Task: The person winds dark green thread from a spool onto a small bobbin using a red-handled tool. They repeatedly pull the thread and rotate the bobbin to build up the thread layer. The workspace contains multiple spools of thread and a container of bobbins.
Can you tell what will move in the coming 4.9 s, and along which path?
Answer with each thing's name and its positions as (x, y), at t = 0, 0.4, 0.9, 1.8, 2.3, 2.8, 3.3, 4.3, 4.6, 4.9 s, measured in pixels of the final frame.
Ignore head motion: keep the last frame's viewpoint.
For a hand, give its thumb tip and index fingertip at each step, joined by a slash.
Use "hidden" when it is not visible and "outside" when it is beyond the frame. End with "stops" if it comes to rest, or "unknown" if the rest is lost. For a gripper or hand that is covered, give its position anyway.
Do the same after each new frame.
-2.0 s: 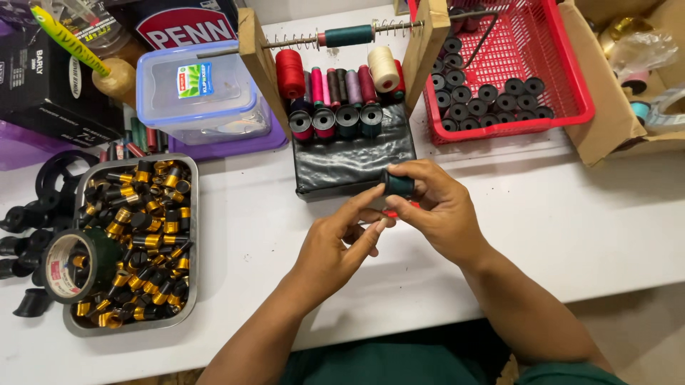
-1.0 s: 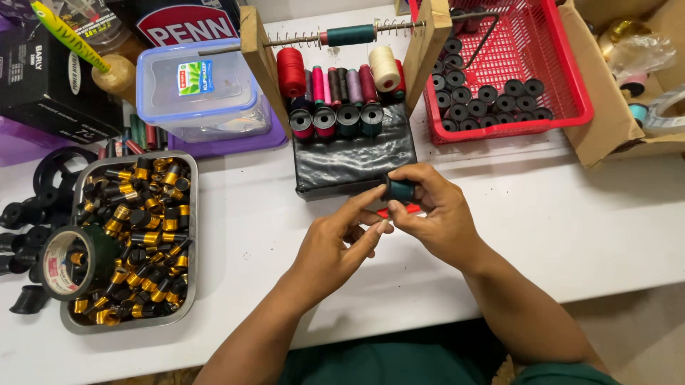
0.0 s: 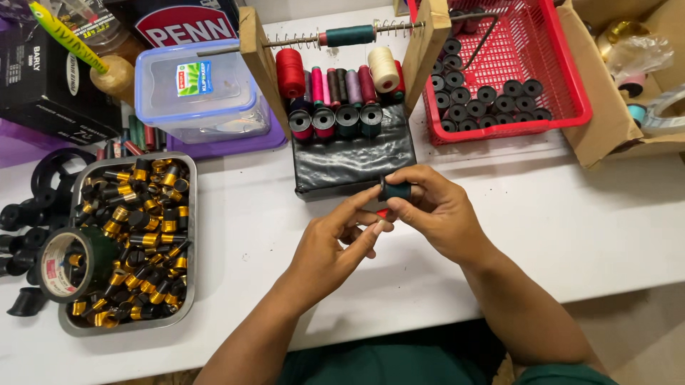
right hand: (392, 205)/(389, 183) (394, 202)/(390, 179) (390, 202)/(386, 177) (397, 196)/(386, 170) (391, 198)/(388, 170) (392, 199)/(389, 170) (402, 188)/(392, 163) (399, 190)/(384, 173) (401, 191)/(388, 174) (404, 186)/(395, 167)

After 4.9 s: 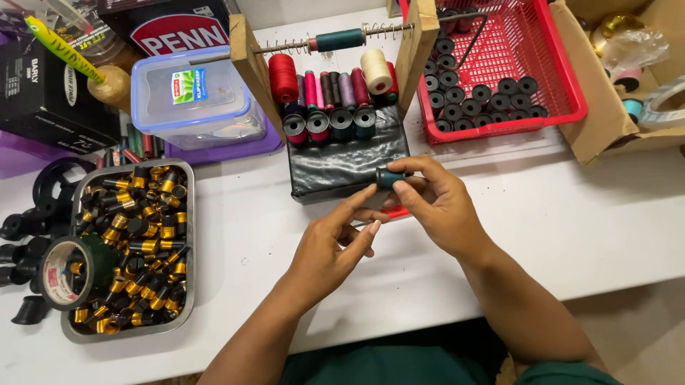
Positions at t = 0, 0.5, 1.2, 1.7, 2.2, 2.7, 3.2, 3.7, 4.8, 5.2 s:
small black bobbin wound with dark green thread: (390, 179) (403, 169) (397, 180) (386, 233) (397, 178) (404, 169) (407, 166) (409, 167) (392, 199) (368, 247)
left hand: (375, 227)/(377, 185) (371, 226)/(373, 189) (366, 220)/(370, 193) (350, 206)/(352, 178) (345, 212)/(349, 203) (354, 214)/(357, 209) (354, 214)/(358, 209) (361, 215)/(363, 211) (358, 212)/(359, 183) (309, 189)/(309, 167)
right hand: (398, 187)/(388, 169) (406, 179)/(406, 157) (407, 178)/(402, 165) (397, 232)/(386, 215) (395, 191)/(404, 170) (403, 180)/(411, 164) (408, 177)/(414, 162) (406, 179)/(421, 160) (402, 198)/(399, 184) (376, 254)/(370, 236)

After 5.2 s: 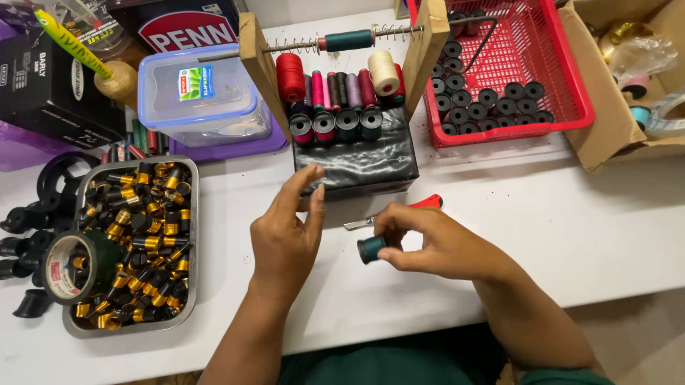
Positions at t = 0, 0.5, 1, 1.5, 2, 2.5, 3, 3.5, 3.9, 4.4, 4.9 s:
small black bobbin wound with dark green thread: (372, 249) (412, 172) (411, 176) (403, 193) (377, 262) (415, 170) (421, 168) (420, 178) (415, 189) (385, 262) (405, 174)
left hand: (315, 190)/(315, 168) (356, 218)/(357, 216) (361, 218)/(361, 215) (362, 213)/(362, 210) (329, 196)/(333, 177) (354, 216)/(356, 213) (356, 214)/(358, 210) (360, 214)/(366, 205) (358, 214)/(366, 193) (322, 193)/(330, 179) (342, 213)/(343, 211)
right hand: (380, 256)/(375, 238) (410, 184)/(425, 169) (411, 192)/(429, 172) (414, 192)/(412, 181) (387, 272)/(383, 252) (412, 184)/(429, 168) (418, 182)/(438, 165) (428, 188)/(435, 169) (432, 193)/(431, 178) (395, 271)/(391, 249) (406, 190)/(418, 170)

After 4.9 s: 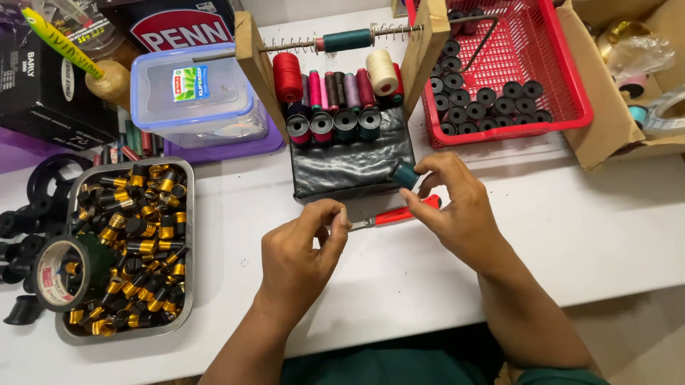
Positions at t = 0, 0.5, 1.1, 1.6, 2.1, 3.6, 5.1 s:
small black bobbin wound with dark green thread: (405, 175) (424, 163) (410, 181) (403, 194) (377, 260) (409, 171) (376, 209)
left hand: (341, 215)/(342, 213) (356, 219)/(357, 216) (363, 217)/(362, 212) (361, 215)/(365, 207) (328, 197)/(330, 181) (353, 214)/(354, 213) (369, 223)/(369, 196)
right hand: (405, 191)/(418, 171) (421, 182)/(440, 160) (426, 175)/(420, 168) (420, 183)/(405, 181) (389, 262)/(381, 245) (410, 185)/(427, 167) (415, 187)/(384, 192)

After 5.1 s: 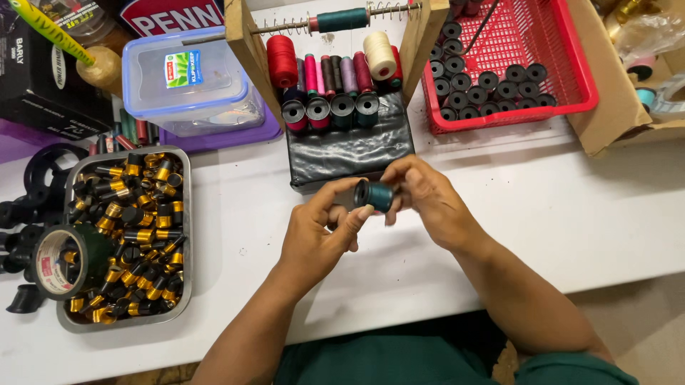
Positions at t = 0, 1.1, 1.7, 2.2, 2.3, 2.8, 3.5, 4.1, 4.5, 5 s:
small black bobbin wound with dark green thread: (374, 196) (375, 194) (386, 188) (390, 174) (389, 174) (390, 177) (395, 176) stops
left hand: (367, 210)/(366, 182) (369, 208)/(369, 189) (373, 211)/(370, 189) (367, 207)/(373, 204) (364, 205)/(370, 203) (367, 205)/(370, 184) (378, 216)/(384, 185) (375, 213)/(381, 178) (372, 212)/(378, 178) (376, 214)/(384, 178)
right hand: (414, 173)/(382, 179) (374, 208)/(372, 180) (384, 204)/(386, 173) (388, 189)/(389, 162) (388, 188)/(389, 162) (395, 187)/(389, 163) (392, 182)/(389, 166) (389, 187)/(386, 162) (394, 185)/(385, 160) (386, 189)/(388, 160)

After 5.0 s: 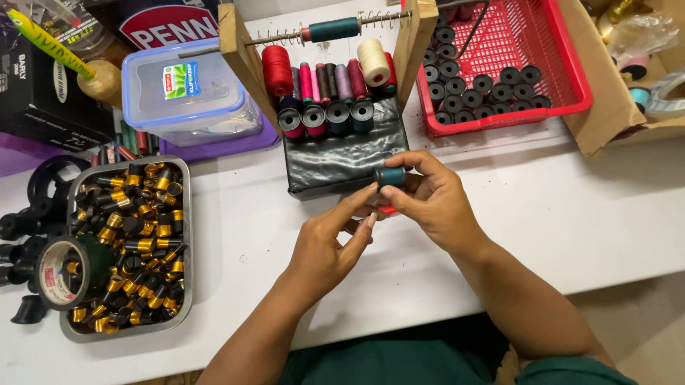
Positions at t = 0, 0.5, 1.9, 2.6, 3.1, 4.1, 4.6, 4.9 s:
right hand: (381, 195)/(382, 166) (388, 183)/(381, 163) (386, 188)/(385, 160) (394, 184)/(390, 161) (390, 184)/(389, 159) (395, 185)/(392, 158) (408, 168)/(398, 154) (408, 167)/(400, 147)

